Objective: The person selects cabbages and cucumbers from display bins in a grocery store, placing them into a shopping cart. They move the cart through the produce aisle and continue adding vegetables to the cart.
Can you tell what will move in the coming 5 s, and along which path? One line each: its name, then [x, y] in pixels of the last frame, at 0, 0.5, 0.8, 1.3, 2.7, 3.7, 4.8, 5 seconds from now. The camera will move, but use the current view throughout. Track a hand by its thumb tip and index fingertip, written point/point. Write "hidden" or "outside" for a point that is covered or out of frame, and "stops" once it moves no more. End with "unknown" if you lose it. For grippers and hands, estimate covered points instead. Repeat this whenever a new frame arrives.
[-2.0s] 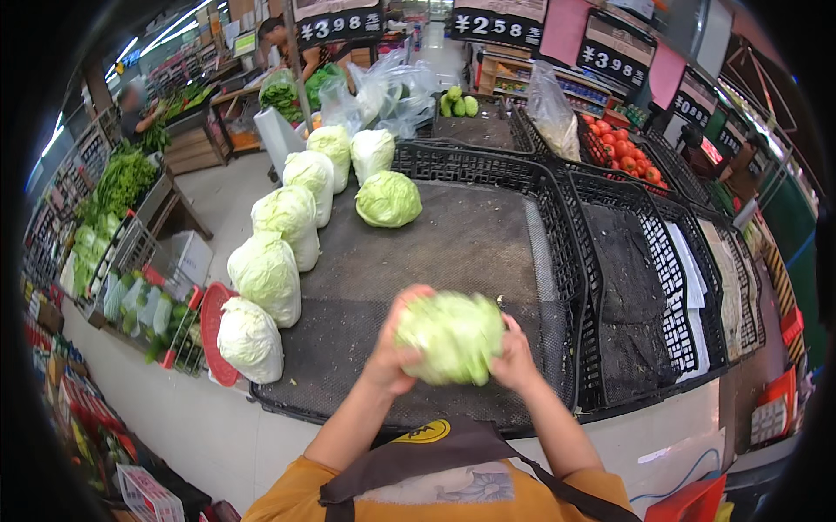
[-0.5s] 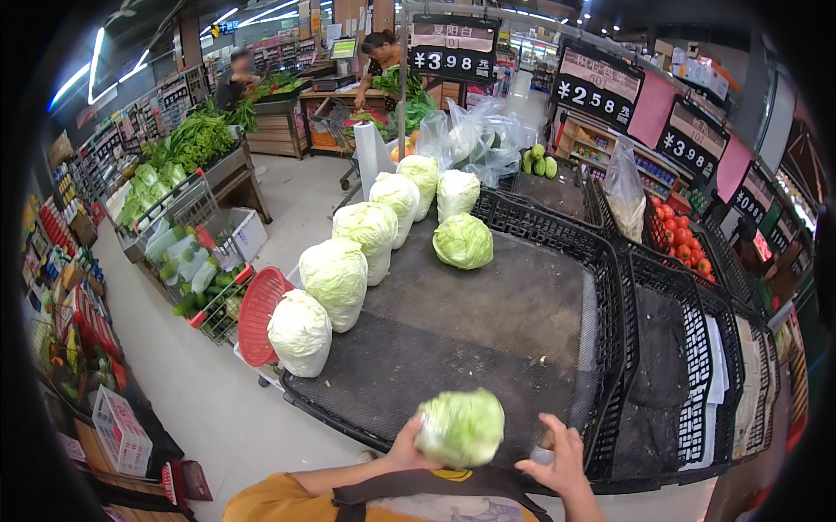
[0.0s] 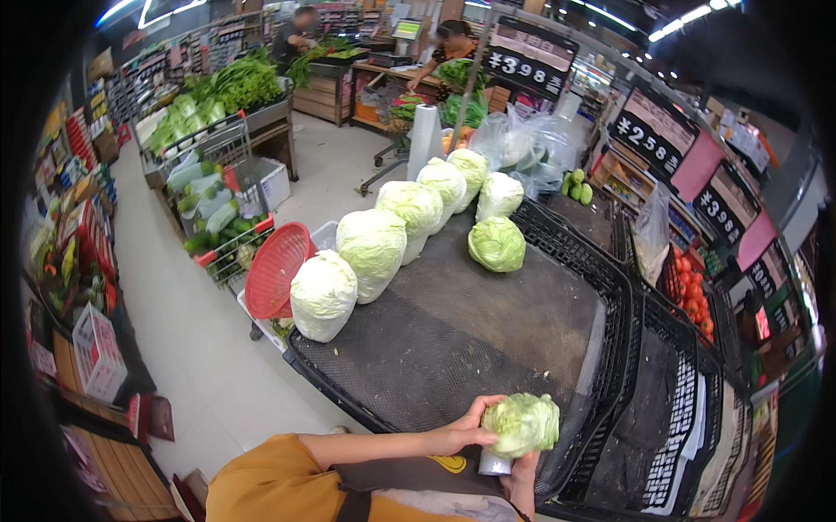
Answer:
small pale green cabbage: [521, 425] [518, 438] [518, 451] [544, 455] [548, 468] stops
roll of clear tape: [495, 463] [488, 469] hidden hidden [565, 424] [479, 345] [508, 303] [469, 285]
left hand: [494, 427]/[506, 398] [499, 431]/[518, 404] [494, 450]/[507, 408] [520, 479]/[549, 425] [522, 476]/[549, 435] [469, 328]/[468, 329] [502, 205]/[497, 206] [514, 207]/[510, 205]
right hand: [528, 451]/[526, 409] [513, 474]/[533, 419] [509, 479]/[538, 423] [532, 469]/[573, 446] [612, 403]/[605, 391] [471, 365]/[478, 317] [510, 279]/[513, 278] [484, 267]/[491, 271]

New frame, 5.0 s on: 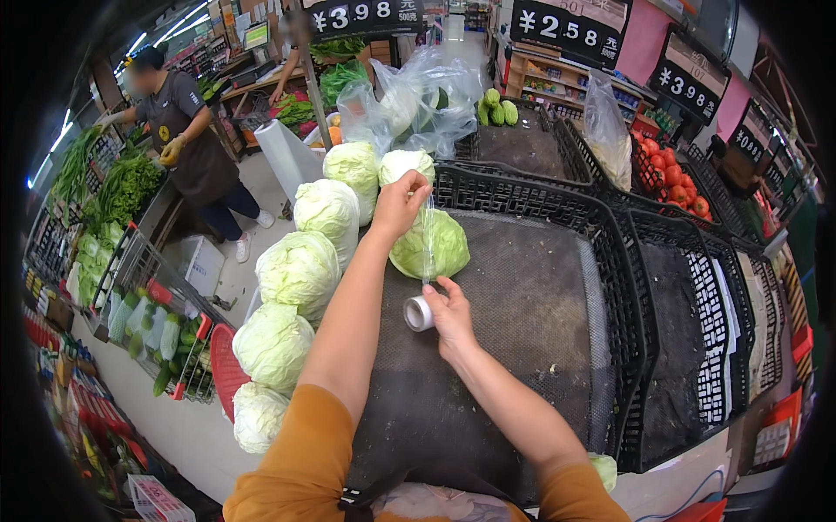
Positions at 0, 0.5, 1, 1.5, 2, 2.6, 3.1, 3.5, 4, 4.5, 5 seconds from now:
large round green cabbage: [430, 245] [432, 248] [445, 271] [416, 426] [422, 439] [480, 469] [444, 429] [449, 409] [487, 455] [445, 412] [447, 487]
roll of clear tape: [419, 313] [432, 302] [498, 340] [479, 502] [373, 424] [477, 373] [458, 465] outside [468, 410] [508, 459] [497, 494]
left hand: [430, 190]/[424, 189] [427, 214]/[406, 223] [391, 279]/[418, 253] [360, 440]/[409, 405] [400, 459]/[391, 387] [447, 476]/[458, 399] [385, 444]/[432, 384] [404, 414]/[426, 365] [458, 449]/[464, 393] [386, 423]/[431, 390] unknown
right hand: [425, 287]/[438, 280] [436, 284]/[442, 276] [491, 323]/[494, 263] [485, 514]/[481, 454] [387, 467]/[373, 440] [482, 439]/[471, 372] [533, 435]/[525, 409] outside [462, 450]/[459, 401] [479, 467]/[493, 437] [491, 511]/[487, 503]

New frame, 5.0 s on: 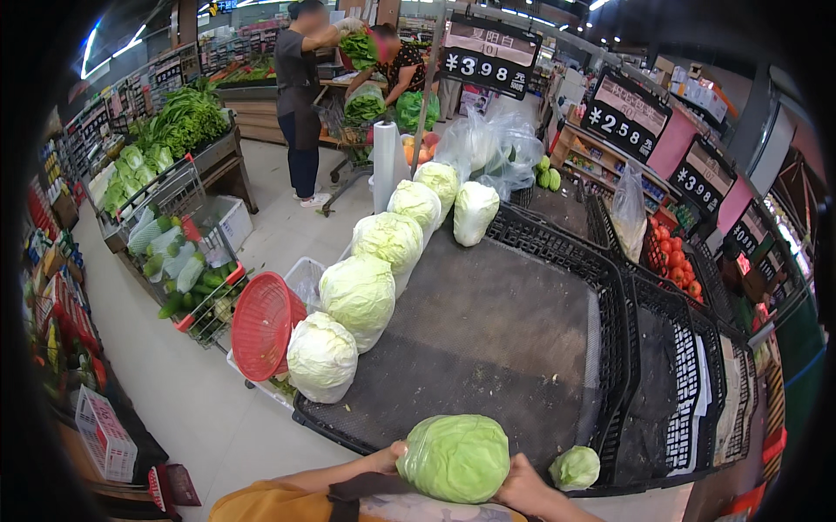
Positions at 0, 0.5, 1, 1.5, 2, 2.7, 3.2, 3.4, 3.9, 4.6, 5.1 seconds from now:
large round green cabbage: [455, 458] [440, 431] [509, 448] [543, 465] [540, 464] stops
roll of clear tape: [509, 456] [493, 488] [506, 485] [580, 489] [633, 485] [612, 461] hidden hidden hidden hidden hidden
right hand: [489, 487]/[488, 477] [473, 493]/[499, 442] [484, 480]/[538, 450] [521, 499]/[572, 466] [645, 472]/[647, 468] [604, 462]/[615, 452] [601, 467]/[607, 451] [598, 466]/[598, 453] [595, 467]/[597, 452] [288, 437]/[279, 421] [199, 374]/[200, 362]

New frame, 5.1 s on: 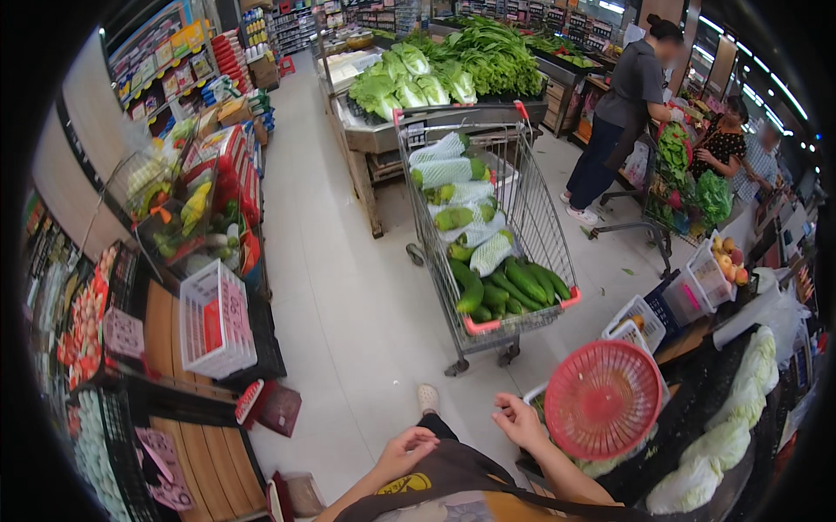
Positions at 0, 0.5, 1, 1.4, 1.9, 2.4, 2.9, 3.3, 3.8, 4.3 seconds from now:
wire shopping cart with red corners: [483, 228] [471, 210] [487, 197] [478, 214] [437, 252] [403, 281] [405, 293] [390, 352] [373, 446] [381, 521]
left hand: [429, 443]/[431, 434] [365, 229]/[365, 225] [416, 127]/[417, 114] [417, 135]/[418, 122] [359, 152]/[363, 136] [330, 161]/[332, 154] [325, 173]/[324, 168] [323, 207]/[327, 205] [322, 289]/[329, 283] [330, 374]/[325, 372]
right hand: [496, 415]/[499, 397] [501, 333]/[499, 341] [503, 359]/[505, 364] [492, 360]/[484, 368] [423, 378]/[424, 385] [372, 390]/[370, 398] [379, 414]/[380, 423] [379, 480]/[384, 490] [311, 499]/[333, 497] outside

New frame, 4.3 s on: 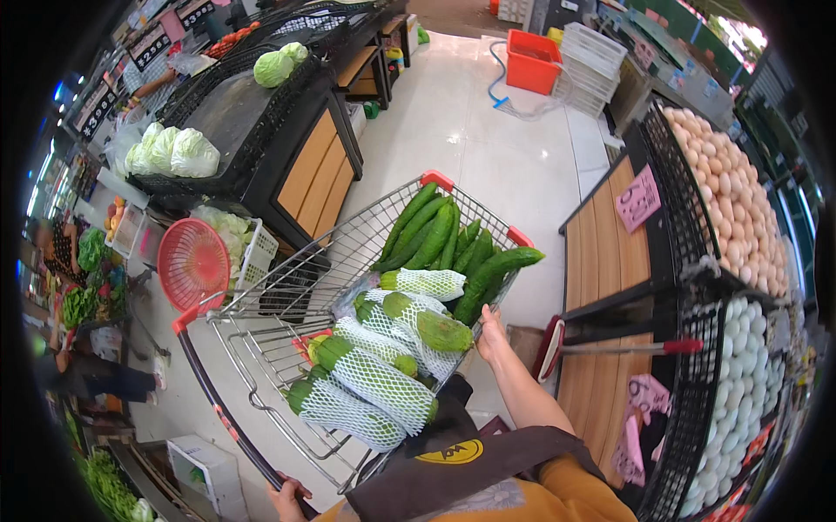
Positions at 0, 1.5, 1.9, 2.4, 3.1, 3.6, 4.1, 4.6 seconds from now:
wire shopping cart with red corners: [359, 326] [439, 177] [402, 138] [366, 150] [365, 123] stops
light green gourd in loose foam net: [425, 322] [425, 322] [425, 322] [425, 322] [386, 139] [385, 114] [369, 24] [330, 28]
left hand: [291, 480]/[296, 485] [356, 338]/[351, 338] [352, 269]/[347, 270] [336, 226]/[315, 233] [380, 125]/[367, 138] [375, 100]/[365, 109] [364, 8]/[348, 19] [341, 29]/[329, 55]
right hand: [484, 305]/[488, 304] [552, 182]/[542, 188] [490, 123]/[483, 132] [472, 91]/[462, 96] outside [401, 16]/[394, 21] [379, 10]/[351, 27] [345, 22]/[324, 33]

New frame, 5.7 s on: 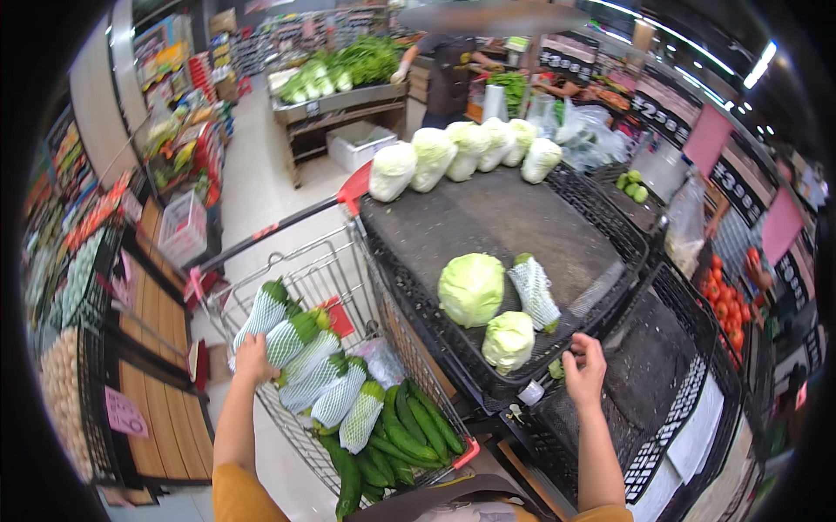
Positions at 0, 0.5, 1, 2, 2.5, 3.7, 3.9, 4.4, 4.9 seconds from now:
long-stemmed green gourd in foam net: [283, 341] [357, 392] [640, 426] [579, 390] [592, 390] stops
dark green gourd in foam net: [261, 317] [261, 317] [261, 317] [261, 317] [265, 316] [430, 430] [518, 453] [608, 440] [633, 438]
left hand: [274, 375]/[261, 340] [340, 445]/[346, 391] [589, 442]/[590, 414] [318, 381]/[309, 373] [283, 330]/[263, 310] [410, 459]/[457, 420] [491, 462]/[532, 454] [548, 467]/[562, 439] [566, 437]/[586, 446]
right hand: [568, 354]/[576, 338] [470, 447]/[473, 403] [687, 407]/[669, 384] [601, 372]/[617, 368] [634, 415]/[638, 411] [556, 460]/[576, 430] [574, 462]/[572, 400] [664, 419]/[648, 395] [676, 425]/[671, 395]

